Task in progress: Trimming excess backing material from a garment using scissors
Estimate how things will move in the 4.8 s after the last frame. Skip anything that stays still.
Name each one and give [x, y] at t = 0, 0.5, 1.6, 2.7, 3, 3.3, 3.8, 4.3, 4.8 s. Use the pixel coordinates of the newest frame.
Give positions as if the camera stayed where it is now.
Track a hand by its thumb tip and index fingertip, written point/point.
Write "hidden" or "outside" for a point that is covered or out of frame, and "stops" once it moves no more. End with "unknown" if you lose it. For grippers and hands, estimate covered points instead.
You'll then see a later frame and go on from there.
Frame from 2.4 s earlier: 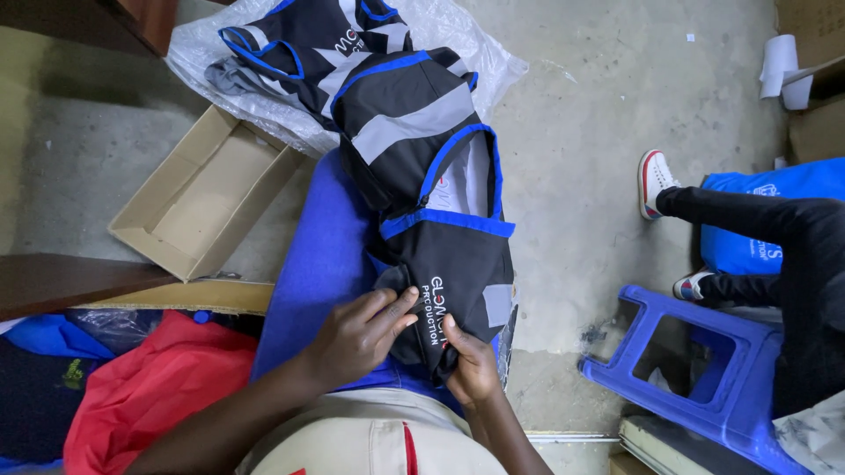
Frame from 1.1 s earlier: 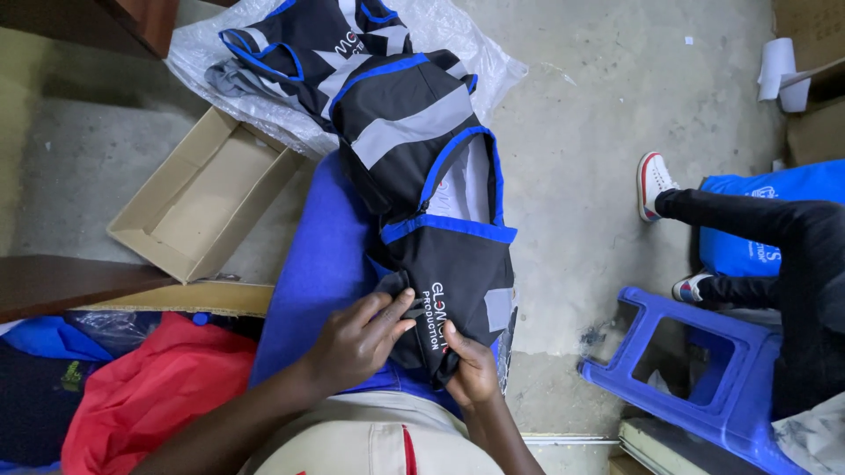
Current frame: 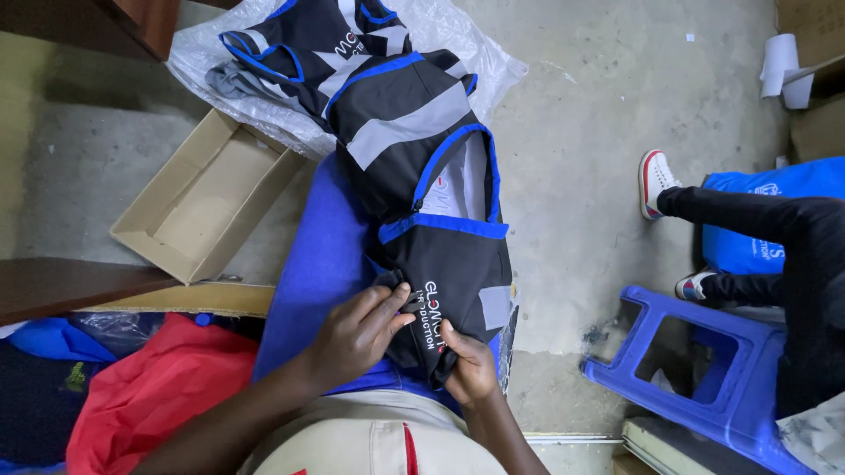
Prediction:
left hand: [411, 317]/[407, 288] [408, 315]/[409, 291] [417, 330]/[413, 297] [412, 323]/[411, 294] [413, 324]/[412, 292] [411, 323]/[413, 295] [409, 321]/[410, 292] [412, 318]/[411, 291] [417, 333]/[416, 303]
right hand: [445, 321]/[420, 303] [447, 325]/[418, 311] [447, 325]/[441, 295] [445, 327]/[425, 305] [445, 327]/[424, 306] [439, 328]/[432, 297] [436, 329]/[427, 297] [434, 332]/[426, 299] [470, 314]/[434, 298]

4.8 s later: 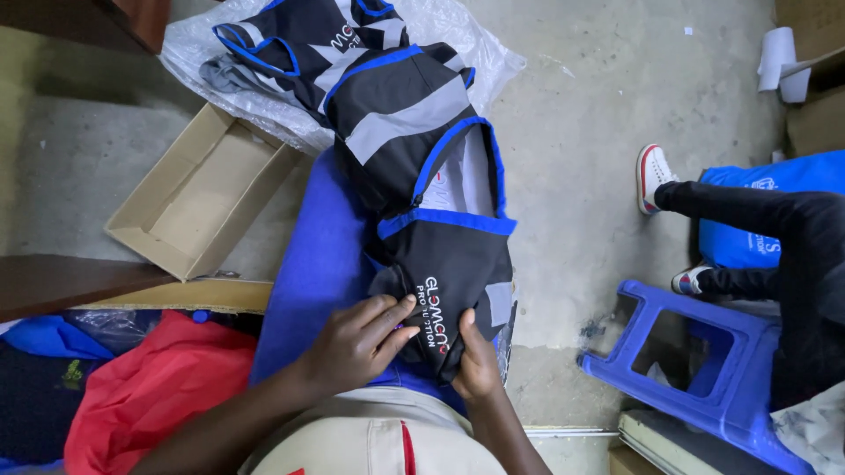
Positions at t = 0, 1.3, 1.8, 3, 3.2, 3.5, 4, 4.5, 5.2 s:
small thread snips with purple handle: [407, 319] [412, 318] [413, 314] [416, 327] [418, 329] [418, 328] [419, 324] [418, 323] [425, 340]
left hand: [415, 330]/[413, 300] [417, 332]/[419, 302] [416, 321]/[421, 299] [421, 337]/[420, 308] [424, 339]/[420, 310] [424, 340]/[422, 308] [420, 330]/[423, 309] [420, 328]/[422, 306] [427, 351]/[427, 321]
right hand: [468, 311]/[431, 294] [464, 306]/[458, 282] [454, 305]/[444, 292] [457, 306]/[443, 293] [455, 299]/[442, 289] [456, 299]/[446, 288] [454, 301]/[443, 288] [453, 303]/[436, 293] [462, 301]/[465, 275]

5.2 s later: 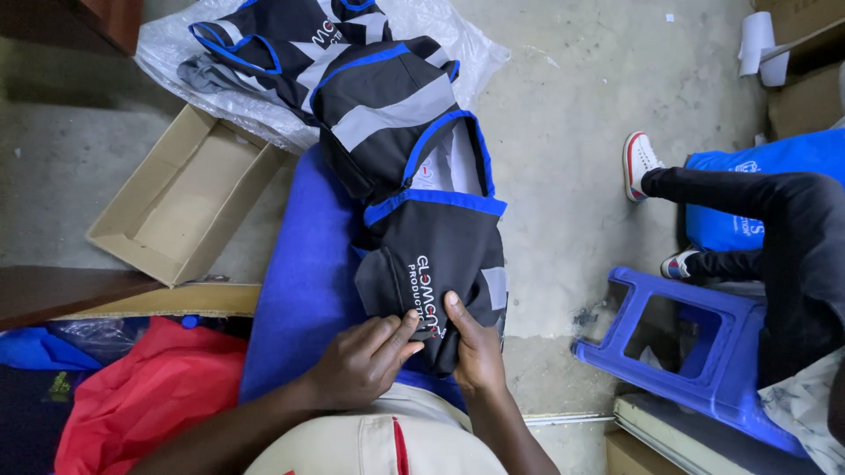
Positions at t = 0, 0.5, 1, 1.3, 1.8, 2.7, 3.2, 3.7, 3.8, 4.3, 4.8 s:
right hand: [450, 294]/[453, 268] [448, 292]/[450, 270] [441, 298]/[437, 285] [442, 296]/[443, 279] [444, 297]/[446, 274] [444, 296]/[445, 275] [444, 296]/[445, 278] [444, 297]/[448, 274] [444, 298]/[450, 274] [451, 302]/[461, 266] [451, 301]/[463, 266]

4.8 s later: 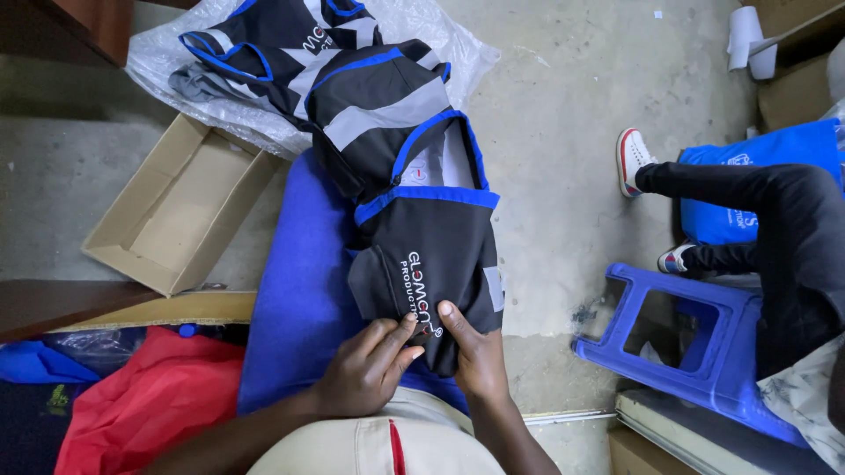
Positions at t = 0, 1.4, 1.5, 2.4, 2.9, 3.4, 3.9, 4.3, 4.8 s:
right hand: [444, 301]/[456, 265] [464, 303]/[468, 270] [464, 302]/[464, 271] [468, 300]/[460, 276] [471, 300]/[460, 285] [471, 303]/[475, 271] [460, 320]/[465, 289] [467, 300]/[469, 267] [442, 320]/[459, 275]

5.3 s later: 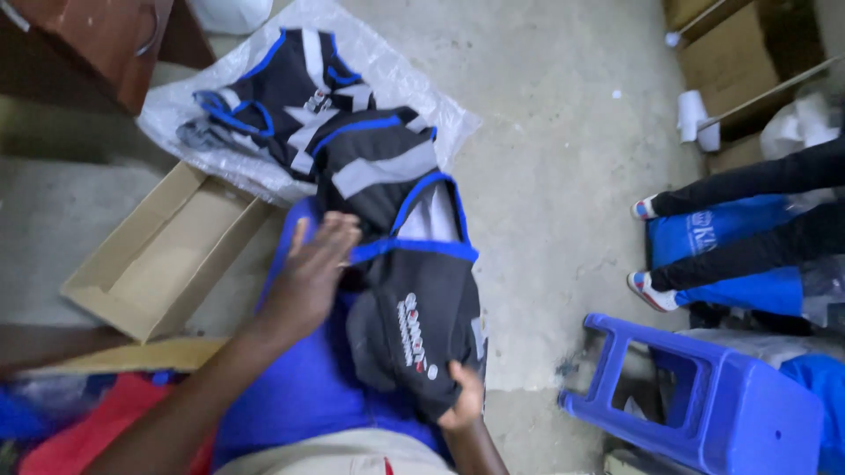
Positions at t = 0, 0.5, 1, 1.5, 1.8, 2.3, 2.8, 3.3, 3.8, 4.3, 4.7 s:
black vest with blue trim and grey stripes: [403, 251] [404, 240] [400, 253] [404, 245] [403, 242] [402, 250] [402, 256] [355, 238] [347, 284] [331, 281] [347, 274]
small thread snips with purple handle: hidden hidden hidden [353, 331] hidden hidden hidden outside [405, 346] [395, 269] [372, 312]
left hand: [338, 264]/[357, 233] [409, 357]/[433, 350] [399, 398]/[430, 392] [378, 330]/[403, 333] [417, 408]/[433, 419] [392, 328]/[414, 308] [405, 253]/[420, 230] [444, 440]/[443, 410] [400, 380]/[402, 388] [420, 277]/[437, 276] [390, 295]/[397, 312]
right hand: [451, 364]/[429, 348] [455, 345]/[422, 328] [451, 362]/[424, 365] [457, 351]/[424, 337] [456, 347]/[430, 335] [442, 361]/[417, 346] [430, 369]/[421, 342] [428, 329]/[413, 316] [434, 319]/[424, 309] [469, 337]/[463, 331] [446, 329]/[442, 327]

